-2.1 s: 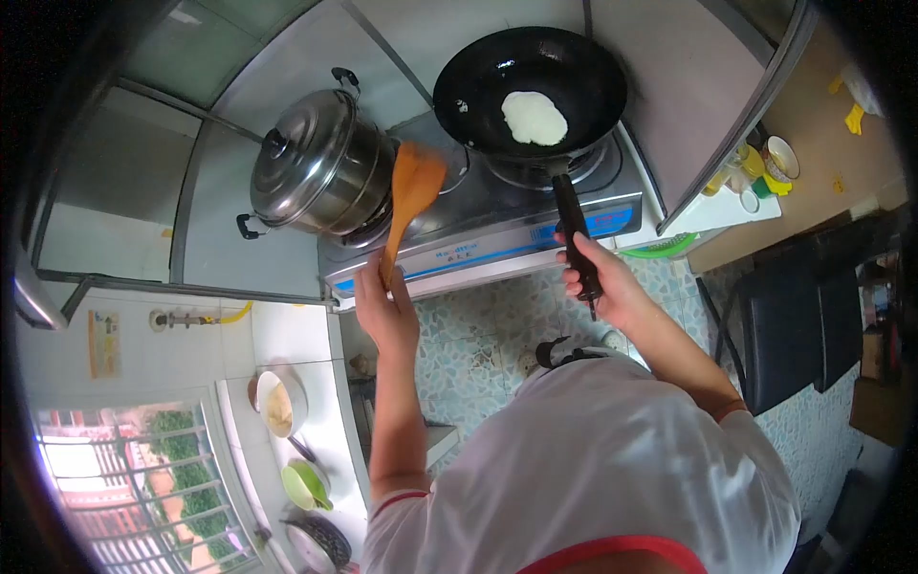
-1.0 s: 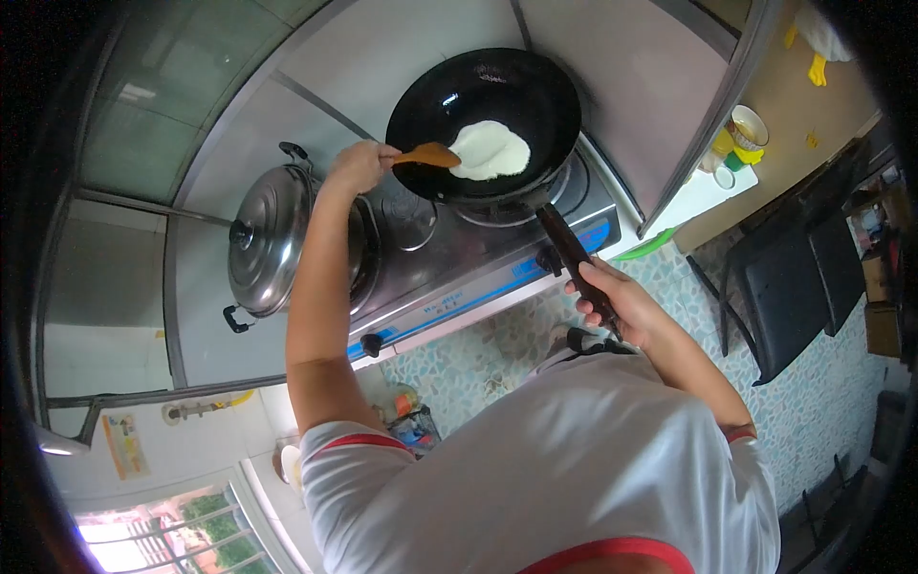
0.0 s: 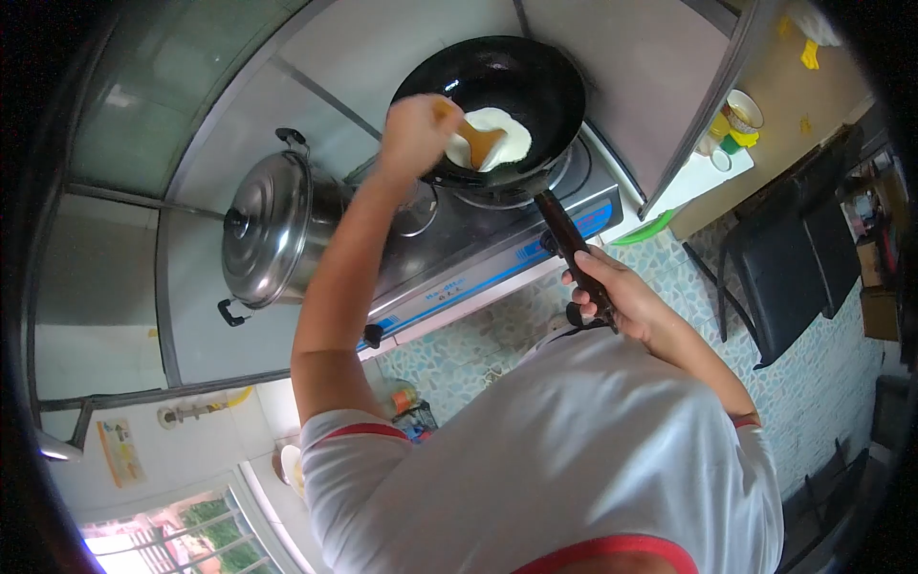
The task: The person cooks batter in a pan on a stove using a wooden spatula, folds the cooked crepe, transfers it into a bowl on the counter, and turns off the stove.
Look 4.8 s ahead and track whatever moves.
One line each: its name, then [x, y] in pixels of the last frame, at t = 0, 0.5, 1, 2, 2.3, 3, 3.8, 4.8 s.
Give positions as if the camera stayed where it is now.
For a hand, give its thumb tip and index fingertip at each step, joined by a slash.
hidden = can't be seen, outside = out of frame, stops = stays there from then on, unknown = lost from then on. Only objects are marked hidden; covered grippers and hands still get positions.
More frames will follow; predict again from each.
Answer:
wooden spatula: [468, 133] [504, 121] [513, 93] [494, 88] [432, 79] [452, 89] [420, 122] [497, 119]
left hand: [461, 115]/[453, 111] [509, 58]/[505, 70] [524, 43]/[512, 51] [466, 41]/[463, 51] [408, 43]/[406, 52] [413, 64]/[421, 67] [389, 94]/[389, 103] [477, 55]/[483, 70]
right hand: [580, 255]/[572, 259] [579, 256]/[571, 257] [580, 257]/[569, 255] [581, 257]/[568, 255] [580, 256]/[567, 254] [580, 257]/[569, 257] [579, 261]/[571, 261] [592, 280]/[576, 271]

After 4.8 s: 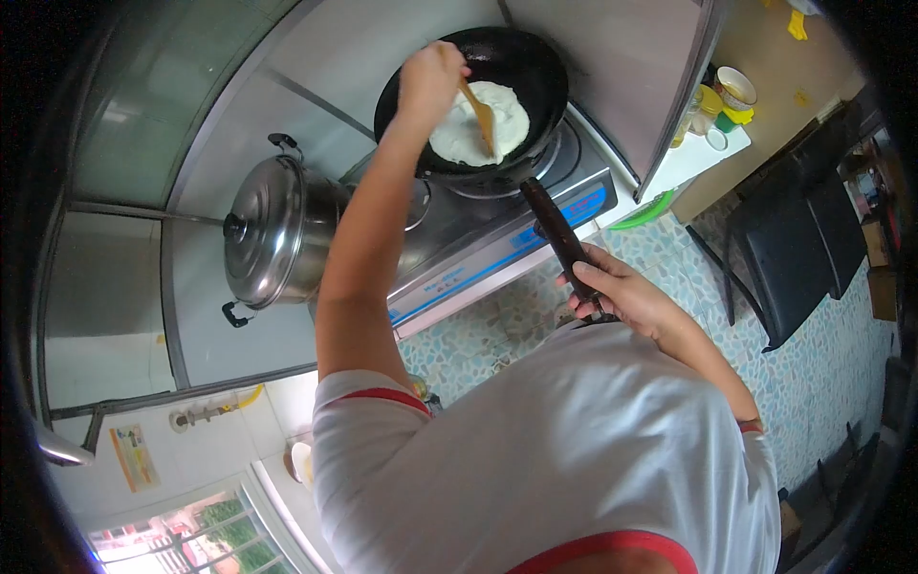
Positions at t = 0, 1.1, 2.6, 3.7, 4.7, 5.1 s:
wooden spatula: [478, 109] [486, 77] [410, 148] [450, 109] [458, 157] [420, 122]
left hand: [451, 49]/[460, 62] [465, 23]/[457, 30] [388, 149]/[365, 157] [441, 125]/[437, 130] [418, 169]/[427, 158] [399, 136]/[399, 133]
right hand: [578, 263]/[564, 256] [596, 257]/[576, 259] [572, 258]/[559, 246] [567, 256]/[555, 249] stops

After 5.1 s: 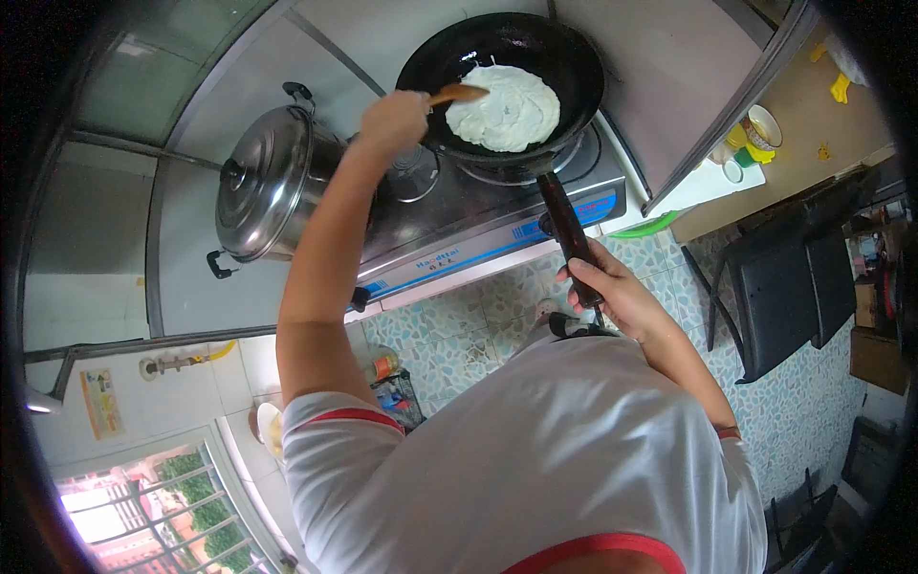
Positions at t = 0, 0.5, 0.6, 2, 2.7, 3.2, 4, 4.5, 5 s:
wooden spatula: [446, 95] [504, 87] [491, 89] [525, 109] [480, 92] [513, 84] [504, 120] [543, 115] [527, 113]
left hand: [423, 105]/[421, 102] [477, 97]/[470, 99] [465, 101]/[464, 102] [492, 126]/[495, 125] [457, 111]/[453, 108] [492, 92]/[488, 96] [489, 162]/[499, 156] [546, 251]/[538, 259] [562, 227]/[565, 242]
right hand: [574, 262]/[567, 245] [574, 263]/[567, 248] [579, 264]/[573, 241] [657, 215]/[644, 194] [656, 215]/[644, 193] [656, 215]/[644, 194] [525, 159]/[509, 170] [572, 122]/[567, 133] [556, 117]/[550, 123]

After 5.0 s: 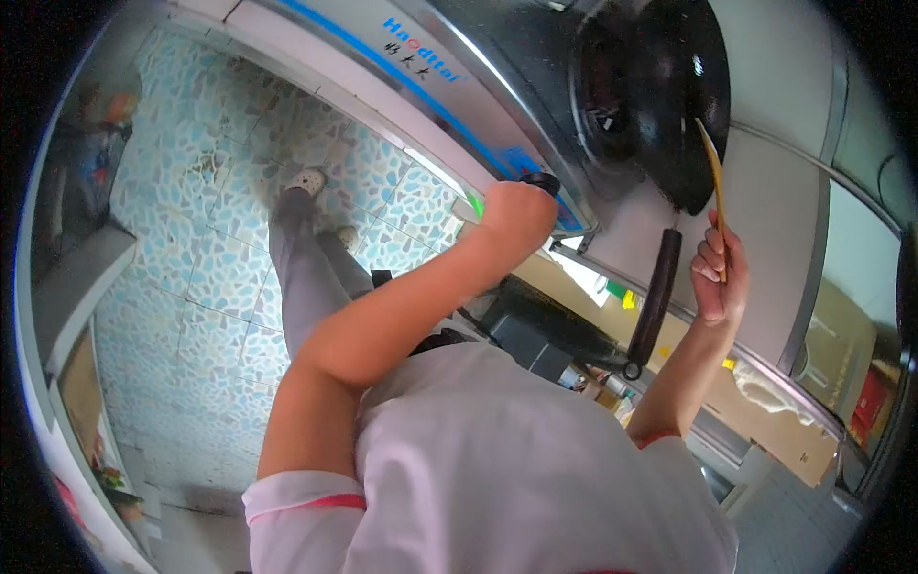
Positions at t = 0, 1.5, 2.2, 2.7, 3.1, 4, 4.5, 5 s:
wooden spatula: [717, 184] [719, 190] [720, 192] [720, 192] [721, 193] [716, 188] [775, 218] [761, 150]
left hand: [552, 210]/[529, 216] [550, 210]/[521, 223] [550, 211]/[520, 222] [545, 213]/[523, 220] [549, 210]/[522, 218] [553, 223]/[518, 227] [763, 259]/[741, 255] [740, 136]/[743, 126]
right hand: [727, 226]/[712, 210] [727, 231]/[712, 224] [732, 238]/[714, 228] [733, 238]/[714, 228] [734, 239]/[714, 228] [728, 237]/[710, 224] [762, 250]/[747, 229] [732, 349]/[727, 329]

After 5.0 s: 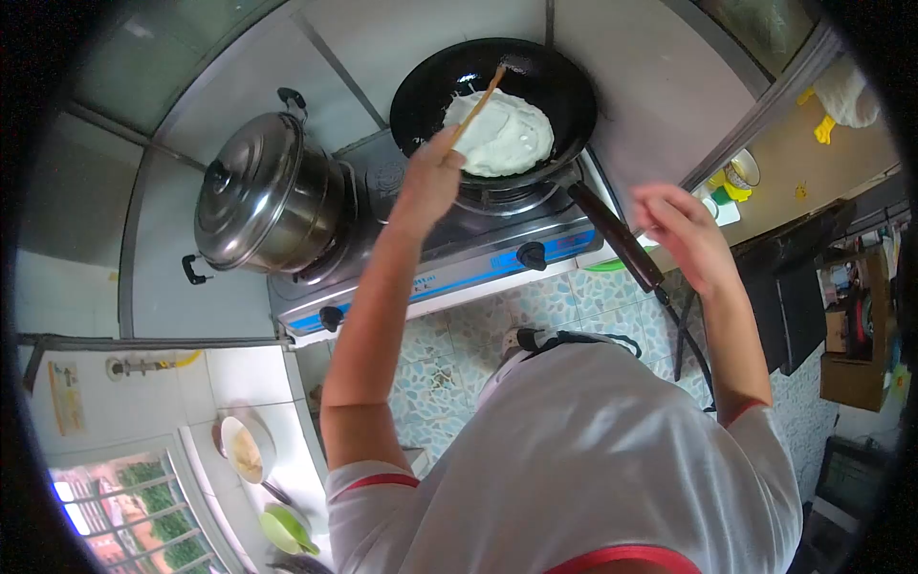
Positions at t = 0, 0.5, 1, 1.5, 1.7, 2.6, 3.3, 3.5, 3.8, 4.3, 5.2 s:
wooden spatula: [478, 106] [478, 125] [499, 131] [445, 109] [479, 131] [515, 96] [451, 78] [485, 75] [439, 80] [425, 105] [519, 116]
left hand: [452, 154]/[457, 130] [464, 147]/[460, 143] [462, 129]/[469, 121] [430, 101]/[420, 97] [490, 126]/[482, 118] [516, 47]/[506, 52] [426, 44]/[421, 46] [453, 39]/[450, 41] [409, 49]/[404, 55] [398, 71]/[401, 75] [513, 98]/[514, 97]
right hand: [656, 198]/[636, 193] [706, 300]/[708, 312] [694, 303]/[694, 311] [700, 324]/[699, 333] [699, 327]/[698, 335] [705, 352]/[701, 359] [706, 361]/[702, 366] [706, 354]/[702, 361] [708, 356]/[703, 364] [711, 347]/[708, 354] [710, 349]/[706, 355]

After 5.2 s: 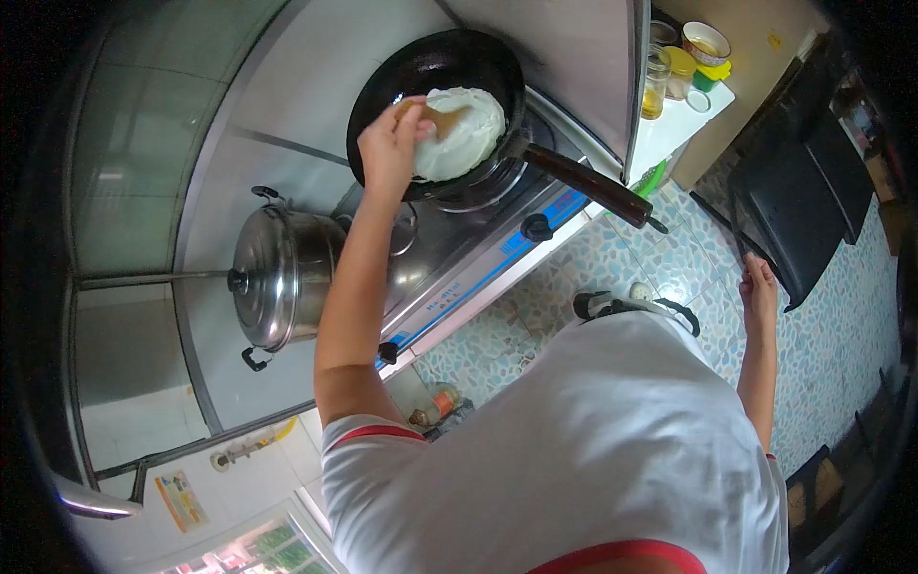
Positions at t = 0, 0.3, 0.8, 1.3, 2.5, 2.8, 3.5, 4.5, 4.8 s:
wooden spatula: [435, 119] [464, 106] [409, 106] [394, 146] [381, 144] [423, 143] [427, 91] [392, 122] [413, 108]
left hand: [417, 109]/[422, 104] [449, 115]/[451, 105] [386, 125]/[388, 113] [372, 151]/[372, 141] [359, 156]/[366, 144] [406, 123]/[408, 122] [405, 52]/[399, 54] [347, 119]/[352, 119] [361, 108]/[368, 105]
right hand: [751, 256]/[750, 264] [745, 247]/[743, 256] [738, 245]/[737, 255] [741, 249]/[740, 254] [738, 238]/[737, 246] [743, 243]/[742, 254] [762, 267]/[758, 275] [751, 246]/[750, 256] [750, 245]/[749, 255]

